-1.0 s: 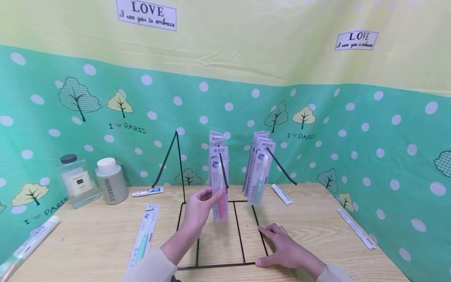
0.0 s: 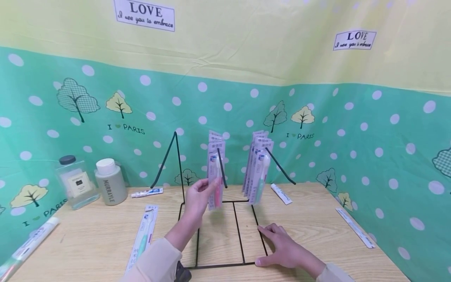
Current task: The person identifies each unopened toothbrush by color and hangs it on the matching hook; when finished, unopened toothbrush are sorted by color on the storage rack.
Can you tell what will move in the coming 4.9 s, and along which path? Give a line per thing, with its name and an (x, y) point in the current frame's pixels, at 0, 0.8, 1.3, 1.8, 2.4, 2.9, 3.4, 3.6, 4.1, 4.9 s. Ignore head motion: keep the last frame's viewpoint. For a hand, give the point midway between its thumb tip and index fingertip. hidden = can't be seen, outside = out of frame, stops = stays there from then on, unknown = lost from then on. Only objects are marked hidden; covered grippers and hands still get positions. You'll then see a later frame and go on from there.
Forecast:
packaged green toothbrush: (144, 239) (144, 239) (144, 239) (144, 239) (140, 244) (138, 244) (138, 240) (144, 237) (168, 240) (247, 240)
left hand: (212, 180) (199, 189) (160, 202) (134, 229) (136, 241) (136, 244) (138, 236) (143, 235) (170, 246) (244, 256)

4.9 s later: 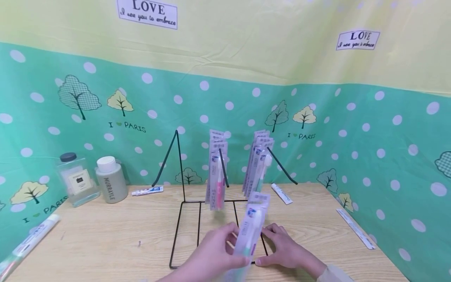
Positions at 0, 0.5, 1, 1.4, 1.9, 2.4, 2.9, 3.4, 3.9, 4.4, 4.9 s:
packaged green toothbrush: (249, 240) (286, 230) (279, 218) (274, 201) (269, 189) (267, 184) (266, 183) (264, 181) stops
left hand: (245, 256) (282, 245) (278, 228) (272, 211) (269, 196) (266, 192) (265, 192) (260, 193) (258, 192) (251, 198) (249, 204)

